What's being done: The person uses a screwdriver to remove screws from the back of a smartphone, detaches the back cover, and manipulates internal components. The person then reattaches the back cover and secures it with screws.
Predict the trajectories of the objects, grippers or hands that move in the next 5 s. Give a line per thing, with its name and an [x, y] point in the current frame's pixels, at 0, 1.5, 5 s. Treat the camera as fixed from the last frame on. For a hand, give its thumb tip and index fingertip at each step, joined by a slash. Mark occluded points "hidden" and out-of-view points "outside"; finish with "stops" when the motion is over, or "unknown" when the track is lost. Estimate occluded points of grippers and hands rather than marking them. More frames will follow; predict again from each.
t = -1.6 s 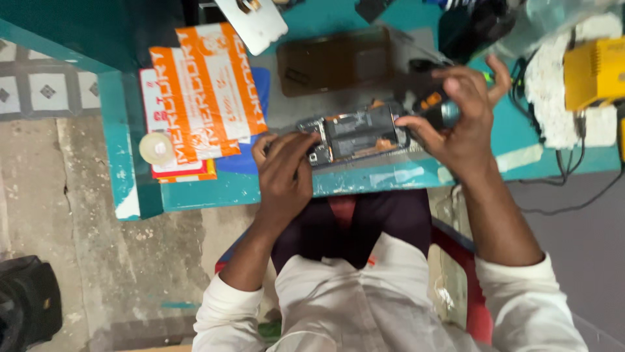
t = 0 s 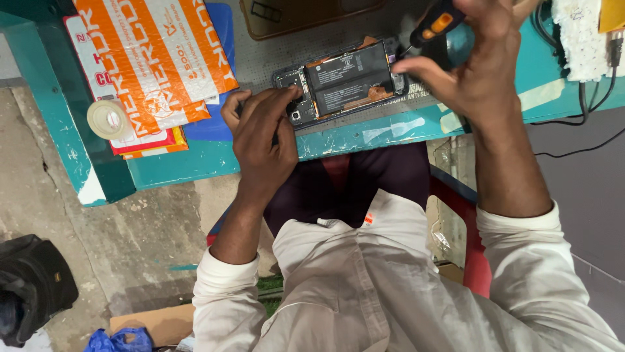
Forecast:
black and orange screwdriver: [436, 23] [433, 19] [422, 25]
left hand: [281, 113]/[293, 90] [279, 112]/[291, 91] [283, 12]/[288, 11]
right hand: [402, 63]/[461, 1] [434, 46]/outside [410, 37]/outside

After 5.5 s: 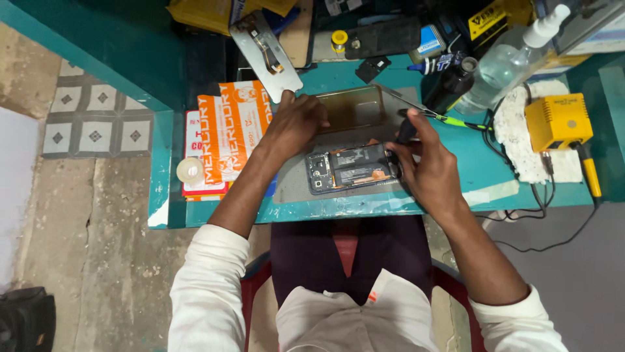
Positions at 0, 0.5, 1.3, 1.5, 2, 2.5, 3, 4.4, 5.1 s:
black and orange screwdriver: [406, 131] [407, 129] [436, 129] [446, 149] [445, 162] [440, 172] [428, 163] [407, 136] [406, 136]
left hand: [317, 131]/[322, 126] [323, 119]/[319, 119] [364, 158]/[360, 150] [366, 160]/[360, 150] [369, 159]/[362, 127] [370, 162]/[360, 129] [372, 161]/[366, 131] [369, 162]/[378, 126] [326, 172]/[333, 151]
right hand: [392, 146]/[417, 111] [392, 144]/[418, 109] [412, 140]/[462, 113] [411, 155]/[487, 140] [409, 170]/[494, 161] [484, 180]/[408, 169] [411, 160]/[418, 142] [393, 155]/[422, 126] [401, 154]/[408, 122]

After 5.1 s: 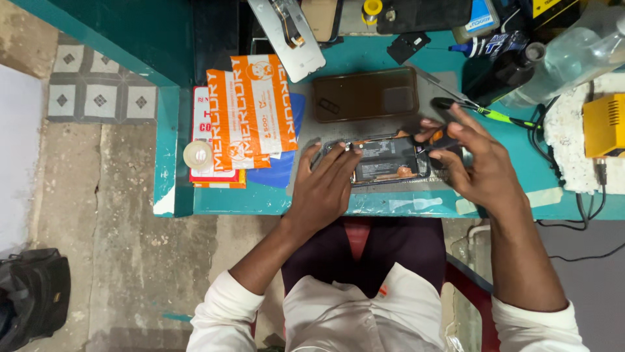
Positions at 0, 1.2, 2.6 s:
right hand: [430, 157]/[445, 125] [409, 159]/[441, 124] [412, 155]/[445, 124]

